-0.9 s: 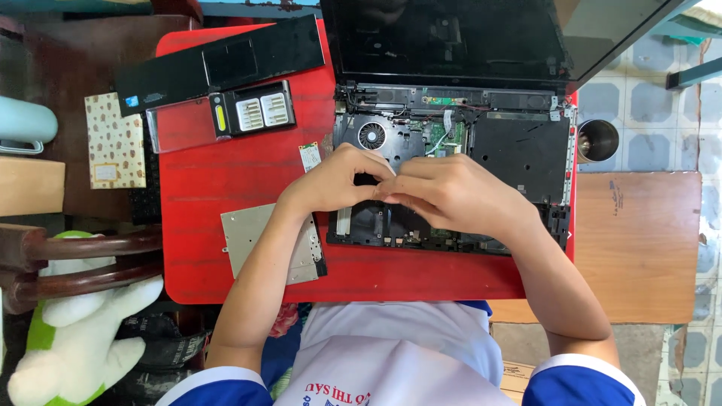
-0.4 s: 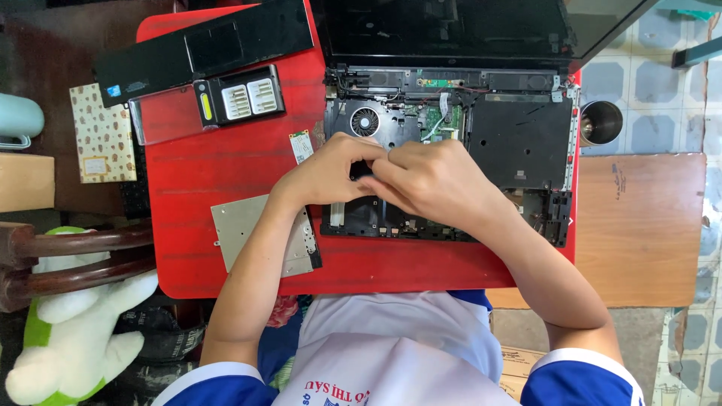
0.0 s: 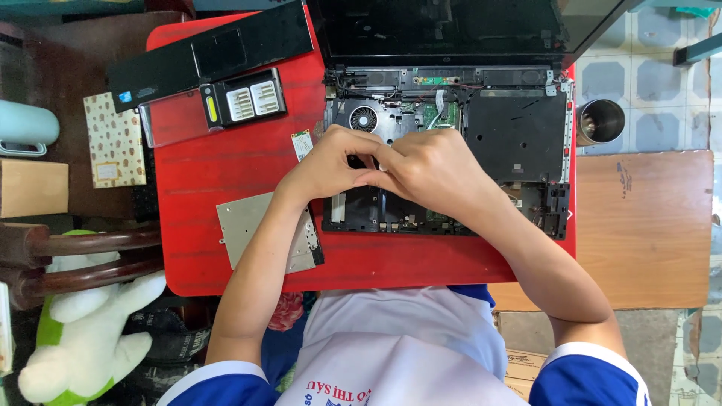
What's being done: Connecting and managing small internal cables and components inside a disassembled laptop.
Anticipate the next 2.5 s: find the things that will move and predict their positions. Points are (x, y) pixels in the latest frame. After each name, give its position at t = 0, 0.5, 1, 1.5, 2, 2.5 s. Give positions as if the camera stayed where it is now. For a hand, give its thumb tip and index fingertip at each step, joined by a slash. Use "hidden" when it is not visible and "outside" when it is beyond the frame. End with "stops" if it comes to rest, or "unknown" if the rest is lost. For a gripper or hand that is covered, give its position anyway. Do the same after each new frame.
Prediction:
small silver screwdriver: (380, 167) (378, 168) (368, 168) (377, 178) (364, 176) hidden
left hand: (398, 183)/(383, 178) (391, 178)/(383, 184) (388, 182)/(378, 181) (390, 181)/(383, 182) (381, 183)/(381, 190) (381, 183)/(378, 188)
right hand: (362, 171)/(388, 163) (387, 164)/(389, 172) (379, 165)/(392, 163) (353, 181)/(386, 171) (383, 159)/(374, 175) (378, 172)/(377, 180)

